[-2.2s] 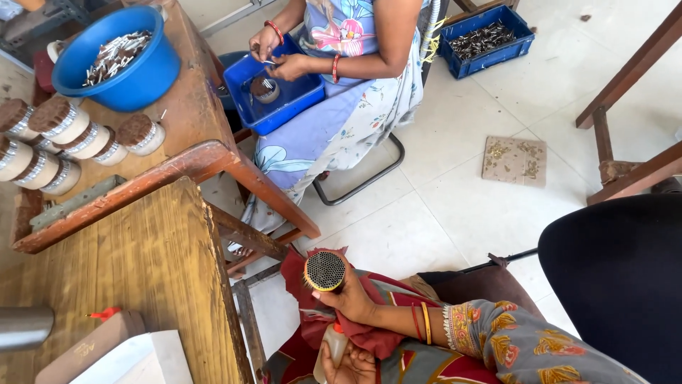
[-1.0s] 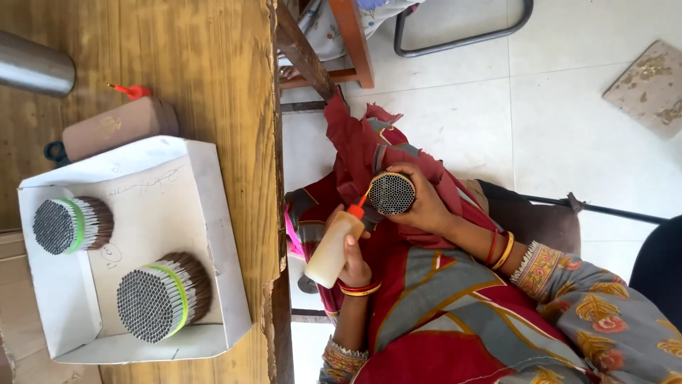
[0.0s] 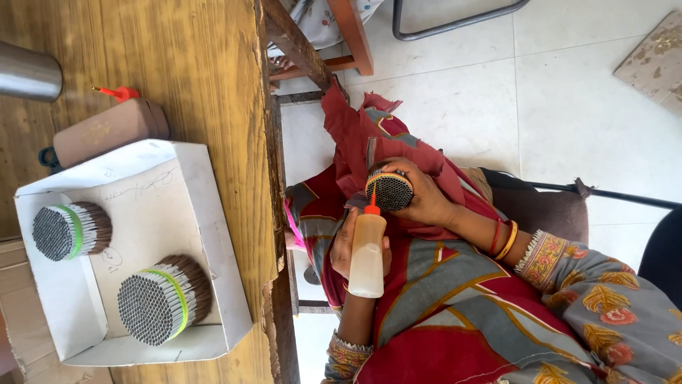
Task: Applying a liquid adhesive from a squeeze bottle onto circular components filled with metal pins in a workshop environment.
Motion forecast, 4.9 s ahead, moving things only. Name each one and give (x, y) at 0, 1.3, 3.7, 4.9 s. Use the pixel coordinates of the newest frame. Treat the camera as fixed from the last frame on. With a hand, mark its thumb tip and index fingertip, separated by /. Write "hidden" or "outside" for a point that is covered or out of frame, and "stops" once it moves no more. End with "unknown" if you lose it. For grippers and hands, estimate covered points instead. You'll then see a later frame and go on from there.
round bundle of metal brush ferrules with yellow band: (389, 191) (389, 187) (411, 163) (419, 172)
right hand: (384, 209)/(387, 169) (384, 206)/(388, 166) (403, 188)/(404, 132) (402, 206)/(412, 146)

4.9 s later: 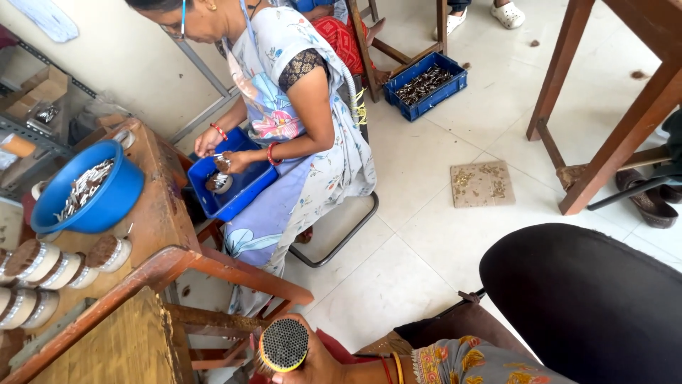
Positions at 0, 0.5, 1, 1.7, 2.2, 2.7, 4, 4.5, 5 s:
round bundle of metal brush ferrules with yellow band: (283, 343) (291, 363) (297, 379) (329, 371) stops

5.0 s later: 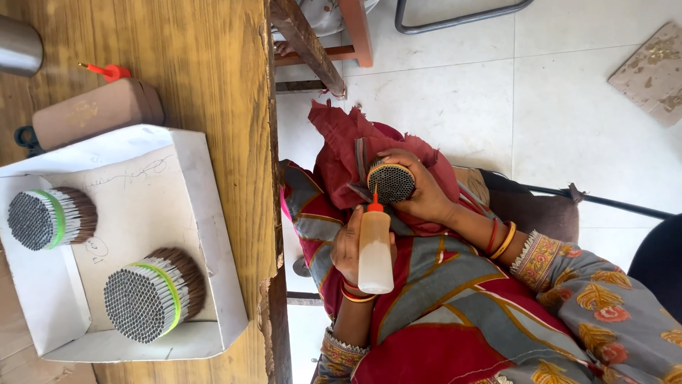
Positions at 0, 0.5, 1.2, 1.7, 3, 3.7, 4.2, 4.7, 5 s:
right hand: (387, 201)/(387, 162) (388, 201)/(389, 160) (388, 198)/(391, 157) (388, 198)/(391, 157) (389, 195)/(392, 153) (389, 195)/(394, 152) stops

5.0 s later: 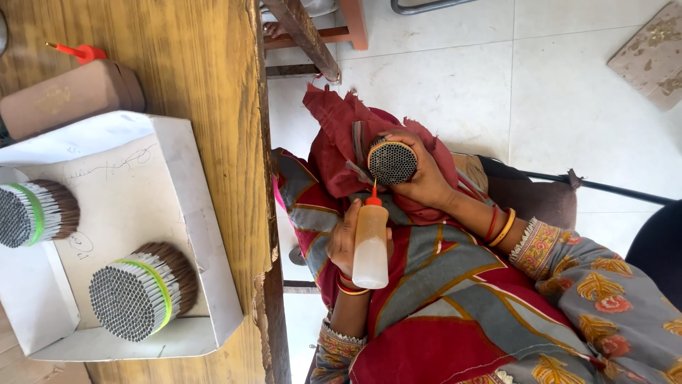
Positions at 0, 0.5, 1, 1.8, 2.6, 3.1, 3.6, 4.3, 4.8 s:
translucent glue squeeze bottle with red nozzle: (371, 244) (372, 245) (373, 245) (377, 241) (380, 249) (380, 248) (384, 249) (380, 244) (390, 245)
left hand: (389, 221)/(360, 204) (389, 222)/(363, 207) (390, 222)/(361, 206) (394, 220)/(369, 206) (400, 226)/(370, 206) (398, 225)/(369, 208) (403, 225)/(371, 206) (401, 223)/(365, 201) (411, 225)/(377, 199)

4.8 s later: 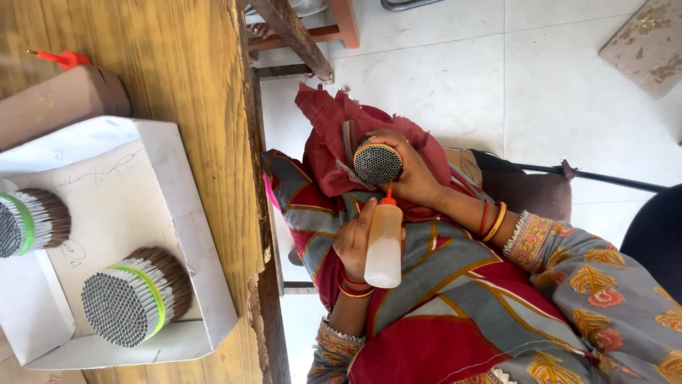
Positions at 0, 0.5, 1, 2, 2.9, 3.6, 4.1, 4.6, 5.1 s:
translucent glue squeeze bottle with red nozzle: (384, 244) (358, 244) (353, 236) (358, 231) (362, 233) (361, 233) (361, 236) stops
left hand: (404, 224)/(370, 198) (380, 222)/(349, 200) (370, 211)/(336, 192) (374, 208)/(352, 198) (377, 210)/(354, 199) (378, 210)/(353, 198) stops

